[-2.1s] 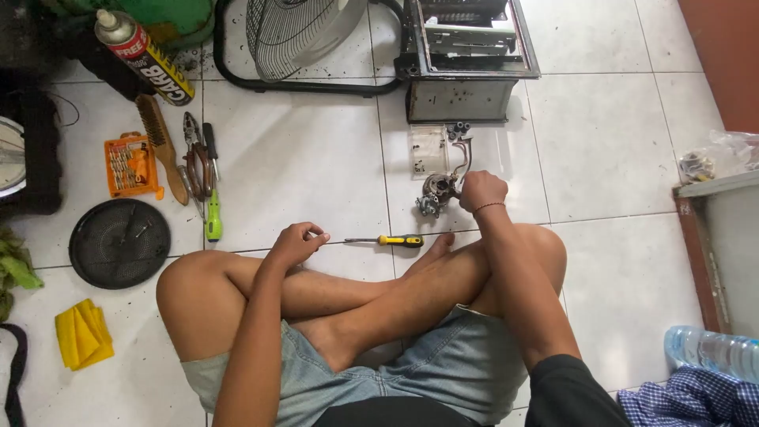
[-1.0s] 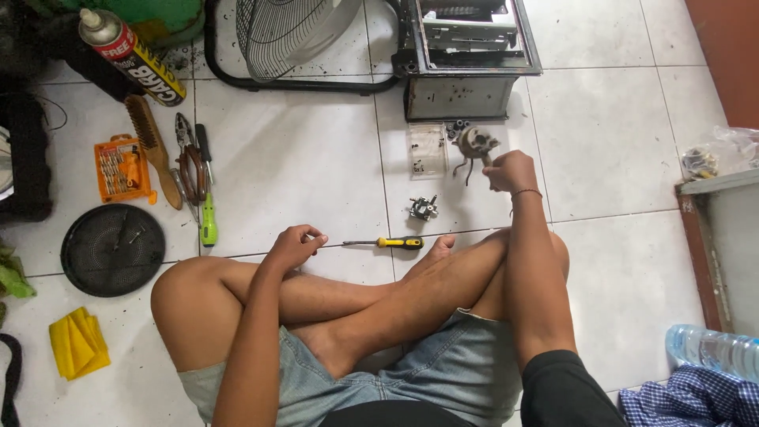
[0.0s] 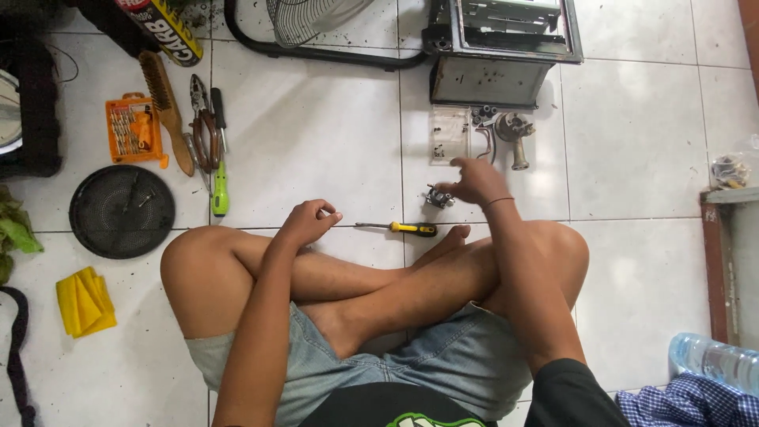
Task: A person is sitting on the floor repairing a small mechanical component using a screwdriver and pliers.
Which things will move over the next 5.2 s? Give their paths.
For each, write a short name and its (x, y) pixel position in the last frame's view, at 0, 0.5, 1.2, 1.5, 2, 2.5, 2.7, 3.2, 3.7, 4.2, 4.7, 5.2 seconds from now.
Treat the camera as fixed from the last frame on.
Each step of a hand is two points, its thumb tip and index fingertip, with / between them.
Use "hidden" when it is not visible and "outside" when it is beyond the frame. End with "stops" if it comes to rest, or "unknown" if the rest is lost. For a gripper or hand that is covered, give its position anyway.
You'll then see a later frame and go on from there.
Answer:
small silver metal valve: (440, 197) (382, 204) (337, 203) (331, 201) (325, 199) (327, 195) (327, 194) (334, 201) stops
yellow and black screwdriver: (401, 227) (401, 227) (389, 226) (404, 193) (390, 210) (388, 213) (389, 214) (393, 221) (390, 227) (392, 225) stops
left hand: (335, 218)/(332, 215) (346, 198)/(355, 195) (338, 204)/(329, 200) (340, 202)/(327, 196) (331, 194)/(321, 192) (331, 192)/(332, 188) (332, 192)/(332, 188) (343, 202)/(333, 185) (343, 203)/(335, 194) (342, 197)/(336, 195) (343, 197)/(340, 193) (329, 191)/(339, 191)
right hand: (442, 187)/(457, 168) (369, 220)/(382, 199) (397, 232)/(399, 223) (411, 203)/(410, 202) (387, 218)/(389, 207) (385, 220)/(385, 215) (386, 220)/(385, 216) (392, 215)/(401, 237) (387, 223)/(398, 240) (395, 214)/(397, 239) (394, 215)/(401, 241) (397, 213)/(404, 236)

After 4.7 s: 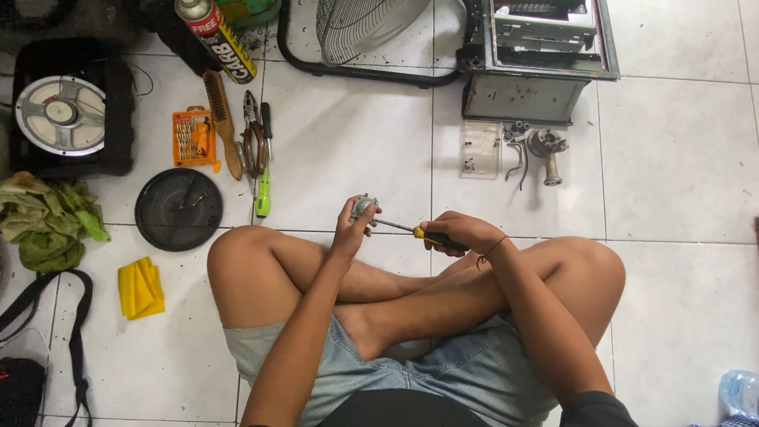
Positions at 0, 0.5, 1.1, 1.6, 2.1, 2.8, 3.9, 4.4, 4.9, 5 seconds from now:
yellow and black screwdriver: (421, 234) (420, 228) (419, 225) (420, 220) (419, 222) (419, 221) (425, 211) stops
right hand: (421, 223)/(428, 249) (425, 221)/(431, 244) (425, 223)/(431, 236) (427, 226)/(432, 222) (427, 211)/(434, 232) (433, 202)/(438, 232) (437, 200)/(439, 205) (431, 206)/(439, 224) (425, 208)/(433, 217) (422, 221)/(431, 216)

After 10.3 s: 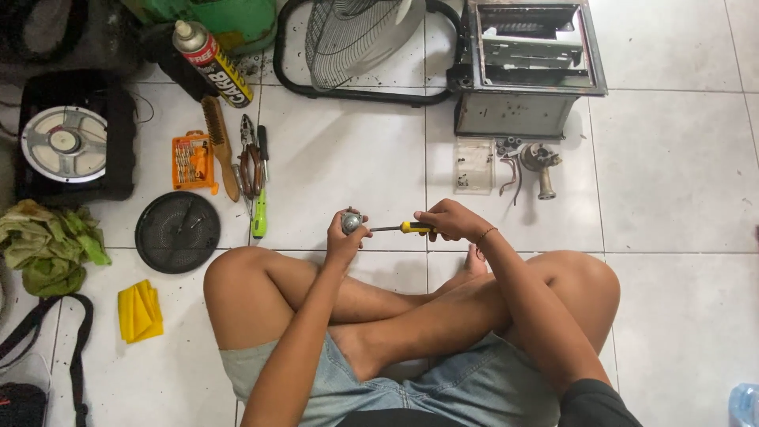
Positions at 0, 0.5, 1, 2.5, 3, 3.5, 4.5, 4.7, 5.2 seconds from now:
small silver metal valve: (351, 222) (351, 222) (352, 221) (368, 224) (368, 224) (368, 226) (364, 223) stops
yellow and black screwdriver: (408, 227) (411, 226) (395, 226) (432, 223) stops
left hand: (365, 230)/(357, 214) (365, 230)/(357, 213) (365, 229)/(356, 211) (375, 231)/(375, 215) (367, 223)/(372, 216) (366, 223)/(370, 217) (361, 221)/(368, 214) stops
right hand: (417, 214)/(424, 234) (418, 217)/(425, 235) (417, 222)/(423, 232) (380, 239)/(380, 235) (384, 237)/(378, 229) (387, 236)/(382, 228) (404, 212)/(401, 204) (459, 162)/(460, 154) (481, 164)/(483, 159)

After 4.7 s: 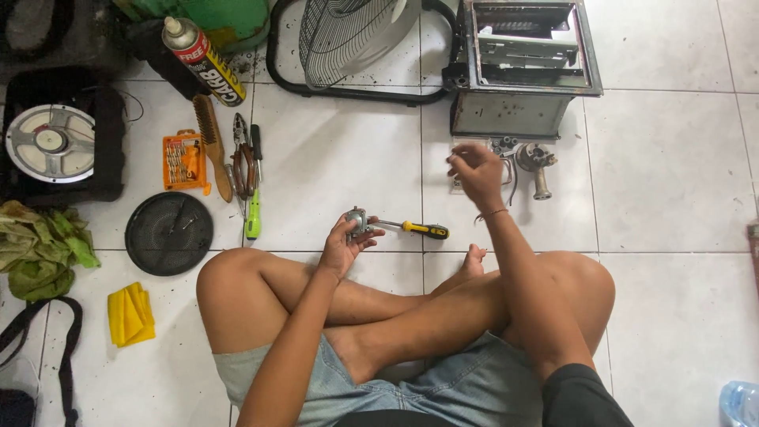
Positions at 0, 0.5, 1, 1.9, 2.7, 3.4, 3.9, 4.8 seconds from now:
small silver metal valve: (356, 222) (354, 221) (356, 222) (359, 226) (377, 219) stops
left hand: (352, 219)/(359, 210) (350, 219)/(359, 209) (352, 220)/(360, 210) (348, 223)/(363, 212) (362, 219)/(373, 219) (362, 223)/(368, 222) (353, 210)/(353, 214) (252, 173)/(251, 179)
right hand: (451, 158)/(452, 150) (475, 159)/(477, 153) (470, 158)/(473, 154) (412, 223)/(405, 215) (387, 227)/(392, 232) (387, 220)/(389, 237) stops

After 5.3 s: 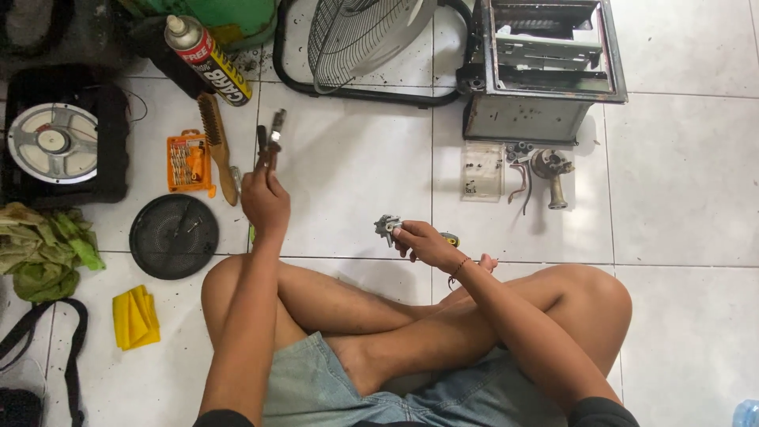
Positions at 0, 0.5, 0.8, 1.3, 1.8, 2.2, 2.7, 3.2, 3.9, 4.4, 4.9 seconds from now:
small silver metal valve: (388, 228) (393, 222) (393, 222) (393, 224) (391, 224) (393, 223) (391, 252) (385, 244) (379, 233) (340, 212) (342, 214)
pliers with reddish-brown handles: (270, 148) (366, 206) (371, 214) (371, 214) (371, 214) (371, 214) (365, 212) (412, 216) (427, 210) (396, 239) (394, 248)
lime green screwdriver: (253, 232) (253, 232) (253, 232) (253, 236) (252, 225) (258, 224) (266, 222) stops
left hand: (272, 173)/(274, 176) (364, 233)/(360, 233) (367, 247)/(358, 245) (279, 185)/(270, 190) (270, 177)/(265, 179) (290, 178)/(279, 173) (350, 241)/(340, 221) (404, 261)/(385, 235) (393, 246)/(375, 226) (350, 223)/(337, 203) (347, 226)/(344, 202)
right hand: (396, 230)/(395, 243) (401, 224)/(398, 236) (401, 224)/(399, 237) (401, 225)/(400, 239) (396, 226)/(396, 240) (399, 226)/(400, 241) (396, 256)/(403, 260) (389, 231)/(385, 240) (424, 212)/(414, 214) (400, 250)/(397, 245) (399, 256)/(397, 259)

